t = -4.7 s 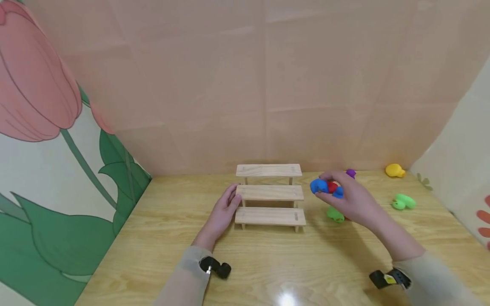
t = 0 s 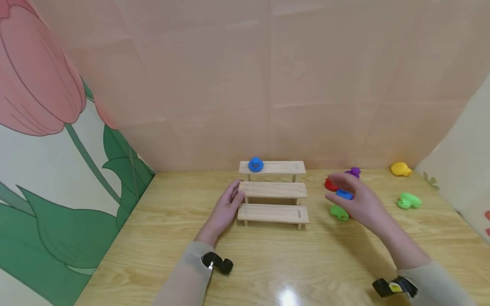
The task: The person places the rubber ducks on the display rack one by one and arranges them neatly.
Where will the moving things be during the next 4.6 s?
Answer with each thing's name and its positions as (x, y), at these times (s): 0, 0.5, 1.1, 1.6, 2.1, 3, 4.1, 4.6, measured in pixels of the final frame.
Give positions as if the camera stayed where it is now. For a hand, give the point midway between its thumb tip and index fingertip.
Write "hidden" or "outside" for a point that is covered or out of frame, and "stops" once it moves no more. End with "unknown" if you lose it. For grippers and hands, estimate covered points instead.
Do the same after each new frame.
green rubber duck: (339, 212) (339, 212) (339, 212) (339, 212) (339, 211) (339, 208) (328, 188) (312, 173)
right hand: (336, 186) (346, 203) (346, 208) (347, 209) (347, 210) (348, 206) (336, 187) (318, 173)

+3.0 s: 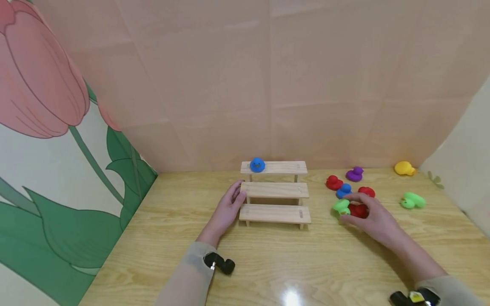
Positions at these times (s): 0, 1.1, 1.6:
green rubber duck: (341, 207) (330, 188) (313, 173)
right hand: (351, 206) (338, 187) (320, 172)

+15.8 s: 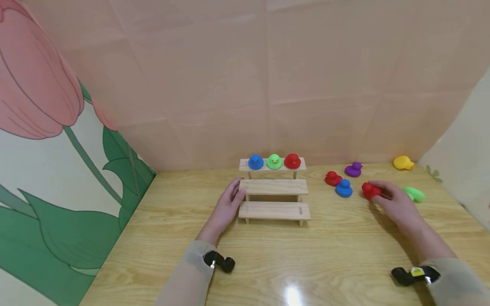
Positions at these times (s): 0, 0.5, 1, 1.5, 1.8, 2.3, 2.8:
red rubber duck: (371, 191) (369, 194) (362, 195) (362, 195) (361, 197) (364, 197) (357, 189)
right hand: (380, 187) (378, 189) (379, 186) (369, 193) (370, 195) (372, 194) (366, 189)

